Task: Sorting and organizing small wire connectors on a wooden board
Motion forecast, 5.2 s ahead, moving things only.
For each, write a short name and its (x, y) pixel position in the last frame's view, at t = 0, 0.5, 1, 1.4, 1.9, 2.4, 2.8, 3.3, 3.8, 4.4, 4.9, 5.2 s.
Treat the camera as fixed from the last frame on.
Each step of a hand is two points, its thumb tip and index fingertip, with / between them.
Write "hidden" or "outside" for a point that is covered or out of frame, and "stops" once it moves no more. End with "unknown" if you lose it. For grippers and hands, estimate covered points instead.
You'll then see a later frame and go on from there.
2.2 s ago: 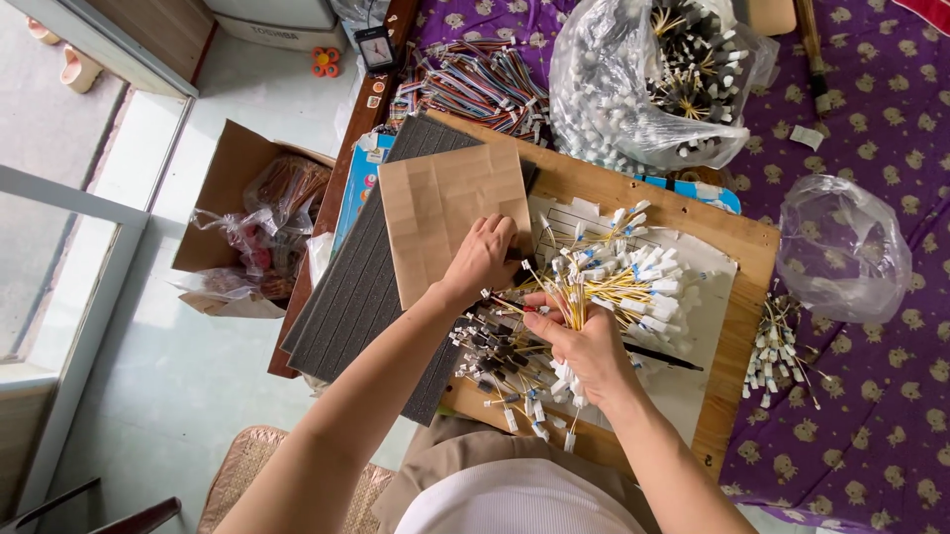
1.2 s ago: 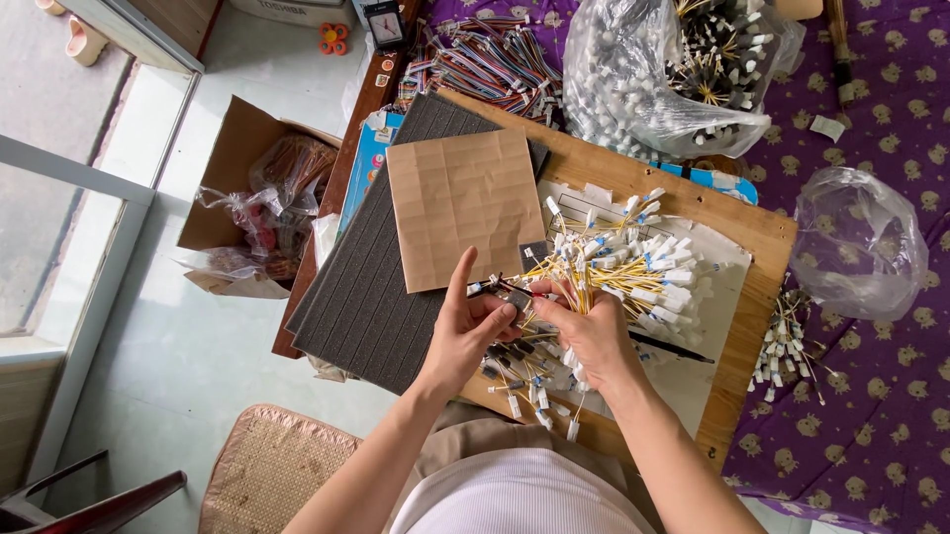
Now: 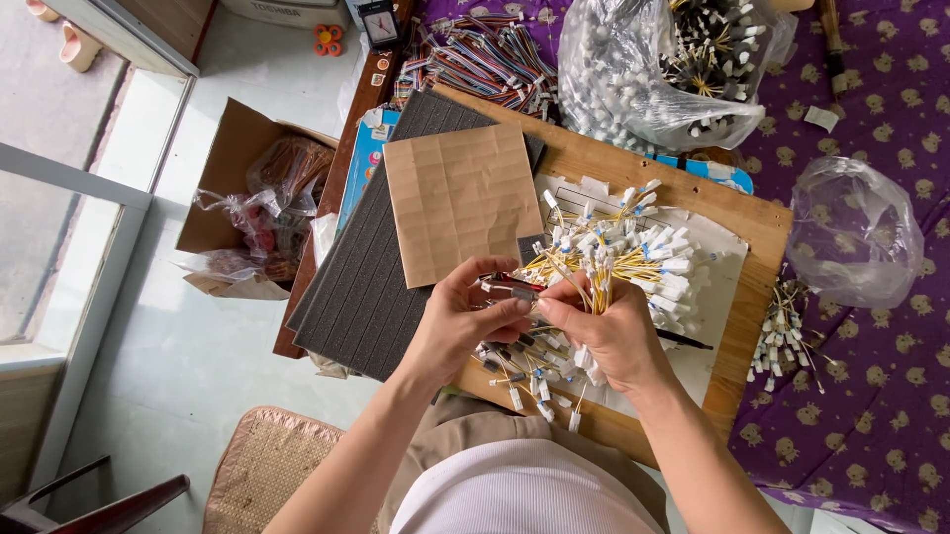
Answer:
bunch of yellow wires with white connectors: (598, 294) (595, 292) (611, 285) (564, 288) (568, 289) (582, 286) stops
small gray foam square: (530, 248) (530, 248) (530, 248) (530, 248) (530, 248) (530, 248) (530, 248) (528, 248) (528, 226) (515, 298) stops
left hand: (533, 308)/(519, 263) (532, 328)/(518, 256) (513, 326)/(506, 309) (493, 265)/(498, 264) (487, 259)/(485, 270) (499, 258)/(494, 266) (532, 254)/(528, 222) (524, 262)/(531, 232) (527, 223)/(522, 224) (516, 307)/(511, 302) (523, 291)/(514, 298) (502, 291)/(507, 312)
right hand: (539, 308)/(544, 299) (542, 311)/(544, 308) (574, 278)/(564, 269) (526, 301)/(525, 299) (529, 288)/(529, 292) (531, 288)/(536, 284) (537, 302)/(541, 291) (537, 299)/(547, 299) (536, 301)/(541, 286) (534, 299)/(535, 285) (529, 301)/(532, 285) (539, 287)/(534, 291)

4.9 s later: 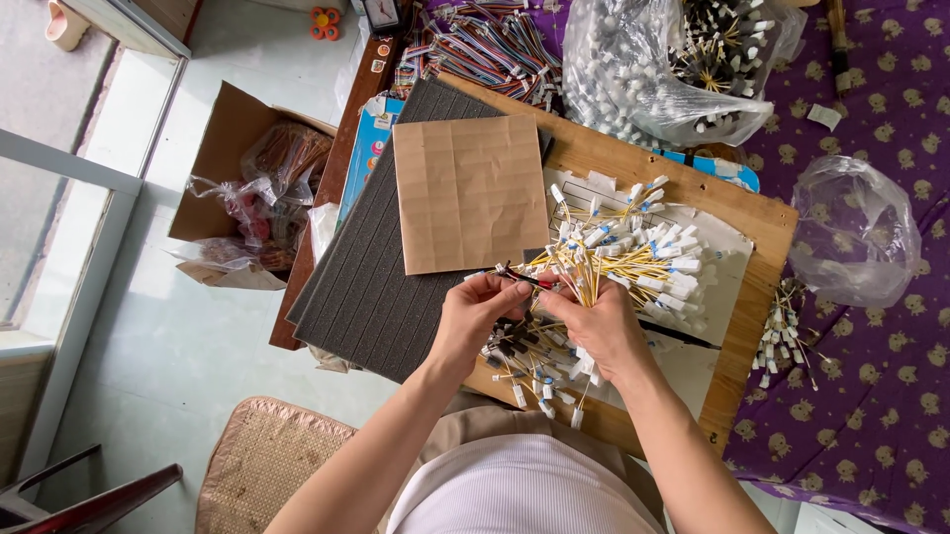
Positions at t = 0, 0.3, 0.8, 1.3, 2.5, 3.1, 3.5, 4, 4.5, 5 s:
bunch of yellow wires with white connectors: (585, 288) (590, 282) (611, 296) (611, 301) (579, 289) (566, 279) (571, 292) stops
small gray foam square: (528, 292) (526, 288) (546, 311) (540, 297) hidden hidden hidden hidden hidden hidden
small gray foam square: hidden hidden hidden hidden hidden hidden hidden hidden (500, 203) (523, 289)
left hand: (531, 286)/(521, 293) (512, 286)/(515, 307) (539, 304)/(551, 287) (487, 258)/(524, 247) (546, 295)/(539, 279) (485, 248)/(490, 272) (522, 261)/(553, 236) (537, 246)/(524, 254) (494, 216)/(489, 203) (527, 296)/(520, 296)
right hand: (537, 296)/(540, 280) (549, 282)/(543, 286) (555, 302)/(558, 299) (556, 303)/(557, 304) (545, 297)/(542, 325) (532, 288)/(529, 280) (534, 284)/(550, 279) (546, 292)/(550, 301) (542, 292)/(541, 293) (537, 286)/(535, 277)

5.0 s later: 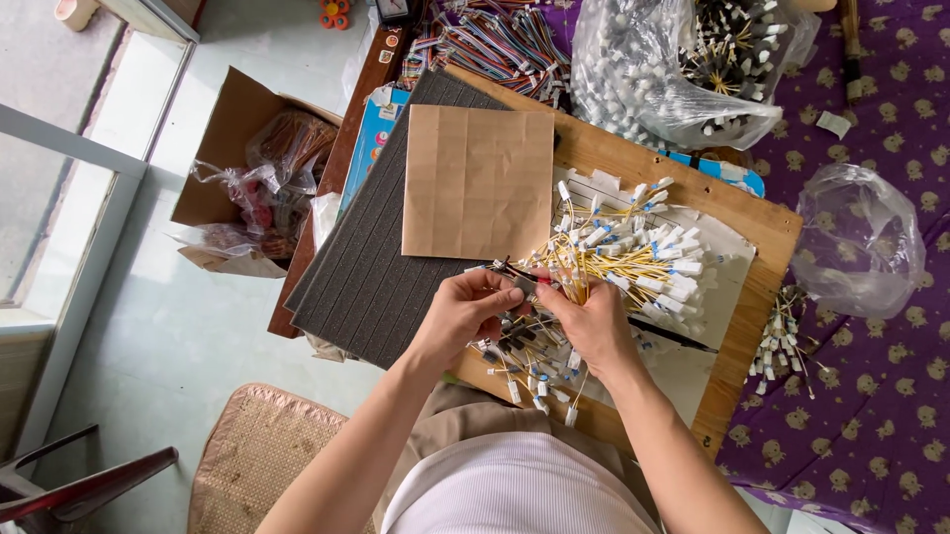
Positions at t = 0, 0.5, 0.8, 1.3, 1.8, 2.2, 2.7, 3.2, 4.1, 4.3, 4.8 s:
bunch of yellow wires with white connectors: (574, 285) (575, 283) (573, 282) (579, 283) (598, 286) (610, 291) (608, 290) (594, 297) (607, 321) (596, 338) (674, 323)
pile of foam-wrapped wires: (522, 340) (522, 340) (522, 340) (522, 340) (522, 340) (522, 340) (522, 340) (522, 340) (522, 340) (522, 340) (541, 343)
left hand: (526, 293)/(519, 293) (525, 287)/(518, 294) (523, 280)/(515, 289) (525, 272)/(505, 282) (495, 253)/(541, 278) (526, 290)/(532, 269) (533, 313)/(527, 241) (535, 308)/(534, 263) (524, 296)/(516, 282) (515, 278)/(506, 269) (513, 335)/(516, 322)
right hand: (536, 283)/(534, 274) (537, 285)/(534, 275) (537, 281)/(533, 271) (534, 282)/(541, 296) (540, 290)/(546, 291) (549, 292)/(552, 287) (553, 289)/(555, 311) (545, 302)/(545, 321) (583, 284)/(549, 296) (566, 298)/(528, 315) (662, 271)/(633, 264)

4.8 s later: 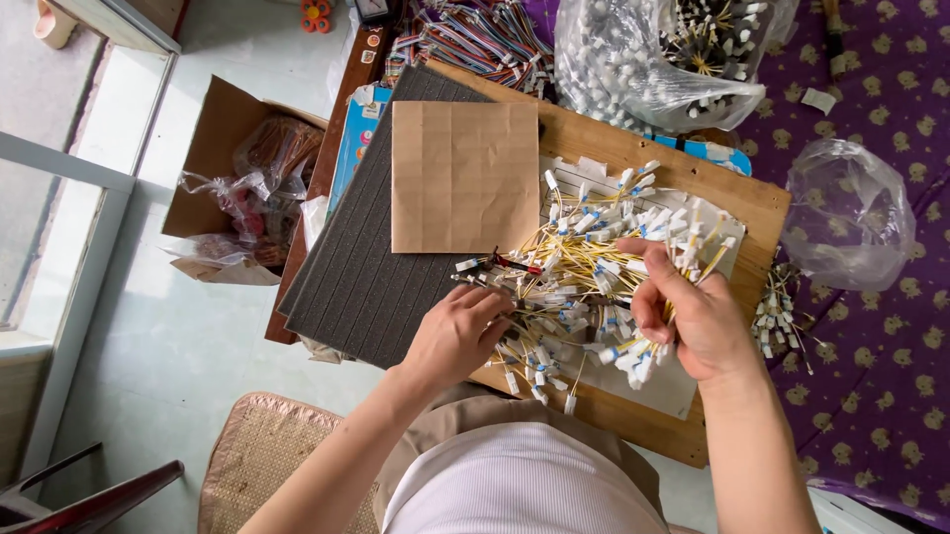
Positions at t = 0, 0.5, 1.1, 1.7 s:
bunch of yellow wires with white connectors: (667, 303) (663, 305) (664, 305) (656, 342)
pile of foam-wrapped wires: (531, 326) (542, 333) (544, 336) (543, 351)
left hand: (508, 325)/(510, 311) (505, 325)/(515, 316) (489, 336)/(508, 310) (494, 357)/(497, 333)
right hand: (651, 251)/(624, 247) (634, 267)/(614, 266) (635, 266)/(614, 265) (602, 338)/(597, 358)

